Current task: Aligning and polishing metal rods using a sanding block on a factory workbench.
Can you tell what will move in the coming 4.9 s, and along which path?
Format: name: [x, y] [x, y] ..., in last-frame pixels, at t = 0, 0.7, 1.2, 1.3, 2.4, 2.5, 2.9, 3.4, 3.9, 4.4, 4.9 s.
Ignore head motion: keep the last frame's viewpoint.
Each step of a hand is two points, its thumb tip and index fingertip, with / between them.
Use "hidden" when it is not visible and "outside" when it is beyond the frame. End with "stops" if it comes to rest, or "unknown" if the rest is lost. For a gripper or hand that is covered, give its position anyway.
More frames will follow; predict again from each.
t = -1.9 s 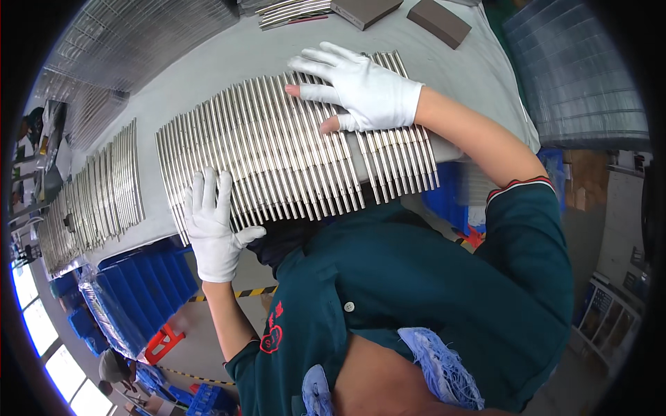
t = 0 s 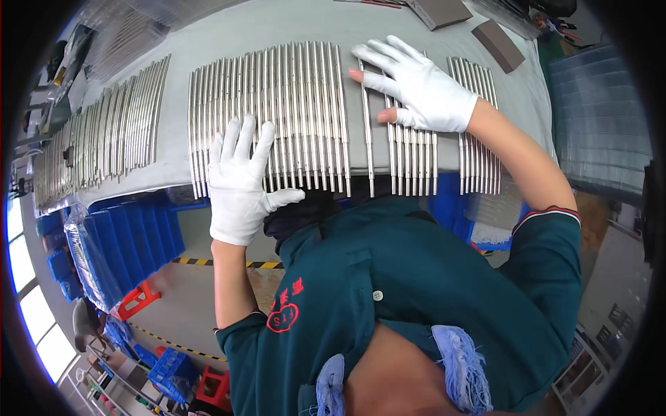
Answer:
row of shiny metal rods: [312, 120] [299, 123] [280, 127] [280, 128] [286, 125] [286, 124] [288, 122] [293, 130] [302, 126] [297, 130] [316, 120]
left hand: [307, 196]/[267, 122] [311, 194]/[269, 122] [315, 193]/[271, 120] [315, 192]/[271, 119] [316, 188]/[266, 118] [315, 190]/[265, 119] [247, 197]/[187, 155] [235, 218]/[177, 195] [243, 210]/[181, 182] [235, 216]/[177, 194] [218, 218]/[162, 203]
right hand: [374, 119]/[348, 70] [325, 111]/[296, 76] [281, 119]/[250, 76] [259, 121]/[228, 85] [284, 110]/[256, 77] [307, 107]/[277, 72] [280, 91]/[252, 54] [242, 119]/[214, 87] [264, 113]/[237, 81] [262, 113]/[235, 79] [207, 134]/[183, 106]

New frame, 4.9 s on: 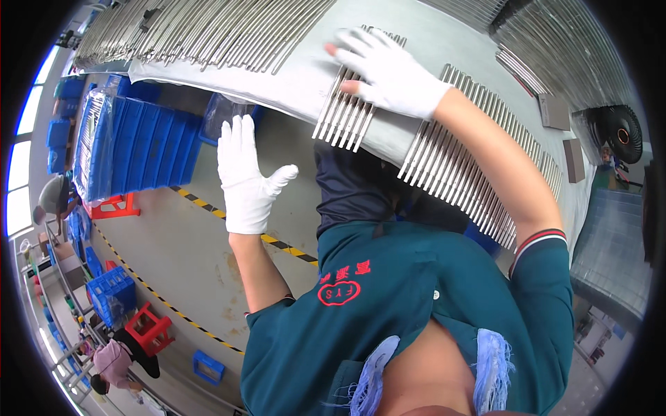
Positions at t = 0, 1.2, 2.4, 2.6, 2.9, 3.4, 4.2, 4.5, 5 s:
row of shiny metal rods: [447, 140] [480, 157] [482, 159] [481, 159] [482, 159] [483, 161] [481, 159] stops
left hand: [302, 169]/[245, 119] [303, 45]/[382, 41] [421, 209]/[446, 138] [430, 215]/[455, 143] [439, 218]/[462, 150] [444, 219]/[470, 162] [397, 194]/[419, 126] [395, 199]/[419, 131] [393, 193]/[415, 128]
right hand: [343, 86]/[332, 45] [474, 254]/[493, 199] [467, 244]/[491, 193] [459, 241]/[486, 186] [454, 230]/[484, 183] [451, 226]/[478, 182] [493, 259]/[523, 207] [496, 265]/[523, 213] [563, 190]/[589, 173]

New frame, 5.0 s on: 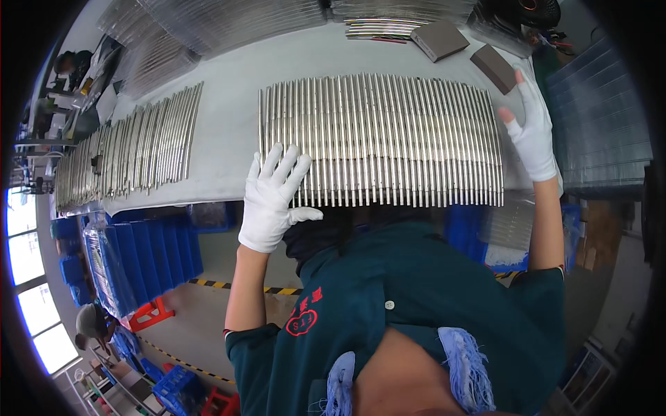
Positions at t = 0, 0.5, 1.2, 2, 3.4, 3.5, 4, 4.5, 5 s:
brown sanding block: [494, 69] [498, 62] [440, 108] [369, 106] [432, 53] [399, 94] [380, 109] [504, 21] [550, 62]
row of shiny metal rods: [382, 139] [378, 139] [375, 141] [368, 142] [375, 141] [375, 139] [370, 139] [376, 141] [385, 142]
left hand: [321, 217]/[305, 155] [354, 208]/[363, 163] [369, 211]/[369, 167] [383, 217]/[377, 173] [368, 215]/[375, 165] [372, 219]/[378, 168] [380, 219]/[382, 175] [371, 226]/[379, 171] [364, 217]/[375, 164]
right hand: [497, 108]/[514, 70] [496, 85]/[509, 51] [456, 127]/[458, 84] [403, 116]/[369, 84] [454, 76]/[460, 38] [427, 110]/[415, 66] [408, 113]/[372, 89] [507, 45]/[529, 26] [542, 72]/[563, 80]

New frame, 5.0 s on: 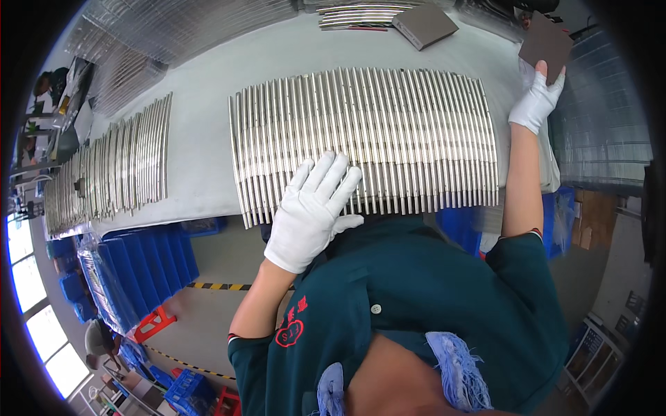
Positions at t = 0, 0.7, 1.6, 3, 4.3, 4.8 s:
brown sanding block: [545, 46] [525, 30] [509, 84] [507, 136] [504, 142] [565, 80]
row of shiny metal rods: [366, 141] [372, 140] [383, 142] stops
left hand: [350, 222]/[357, 168] [389, 213]/[395, 164] [475, 203]/[484, 167] [477, 212]/[483, 177] stops
right hand: [538, 57]/[558, 64] [531, 48]/[526, 40] [514, 101]/[529, 76] [517, 150]/[506, 113] [516, 160]/[509, 125] [574, 89]/[579, 57]

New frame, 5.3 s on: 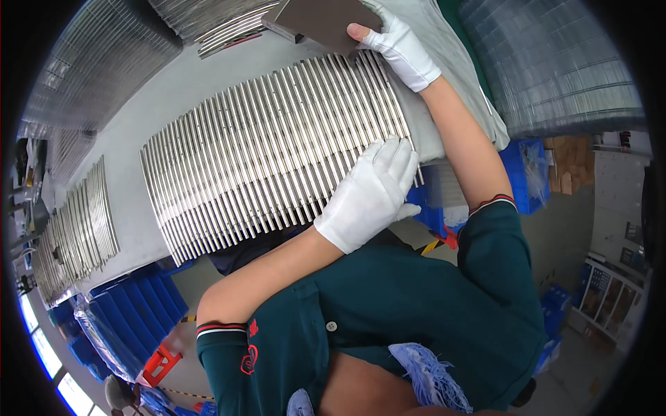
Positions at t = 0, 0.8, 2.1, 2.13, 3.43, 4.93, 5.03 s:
brown sanding block: [328, 21] [327, 22] outside outside outside [387, 1] outside
row of shiny metal rods: [279, 149] [279, 150] [259, 155] [256, 156] [247, 160] [271, 152] [268, 154]
left hand: [412, 203]/[412, 154] [423, 176]/[426, 142] [321, 226]/[296, 158] [311, 229]/[281, 158] [221, 252]/[199, 226] [374, 226]/[384, 187] [339, 234]/[345, 191]
right hand: [343, 28]/outside [340, 31]/[339, 0] [395, 5]/outside [399, 4]/outside [400, 4]/outside [387, 9]/outside [392, 8]/outside

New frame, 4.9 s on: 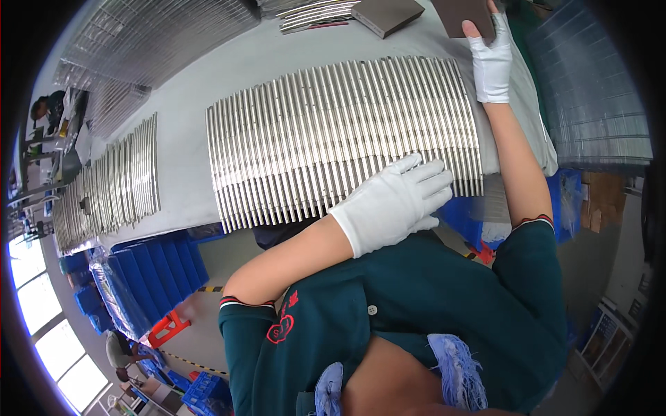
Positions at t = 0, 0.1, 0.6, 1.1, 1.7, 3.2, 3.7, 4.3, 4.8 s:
brown sanding block: [464, 16] [465, 11] [469, 7] [458, 15] outside [215, 141] [233, 124] [225, 63] [199, 98]
row of shiny metal rods: [343, 137] [341, 138] [331, 139] [325, 136] [306, 138] [284, 158] [277, 163] [276, 155] [300, 152]
left hand: [431, 225]/[445, 190] [398, 227]/[412, 187] [264, 216]/[224, 185] [295, 226]/[247, 177] [300, 237]/[263, 173] [245, 209]/[236, 180] [251, 211]/[235, 181] [265, 223]/[235, 182] [293, 242]/[267, 184]
right hand: [465, 23]/[490, 6] [470, 23]/[492, 6] [471, 22]/[493, 6] [462, 33]/[483, 8] outside [246, 139]/[202, 129] [264, 117]/[218, 110] [232, 70]/[244, 33] [211, 78]/[209, 100]

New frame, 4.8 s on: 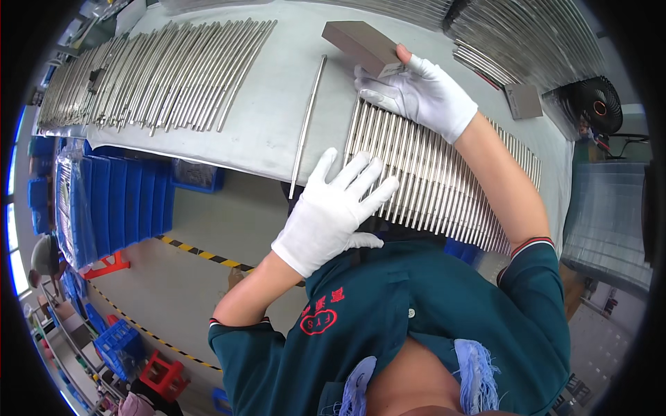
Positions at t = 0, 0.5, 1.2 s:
brown sanding block: [363, 47] [317, 36] [327, 35]
row of shiny metal rods: [437, 168] [422, 166] [422, 165]
left hand: [371, 242]/[388, 177] [334, 223]/[332, 152] [347, 239]/[359, 181]
right hand: [404, 45]/[363, 56] [351, 31]/[319, 45] [362, 32]/[328, 41]

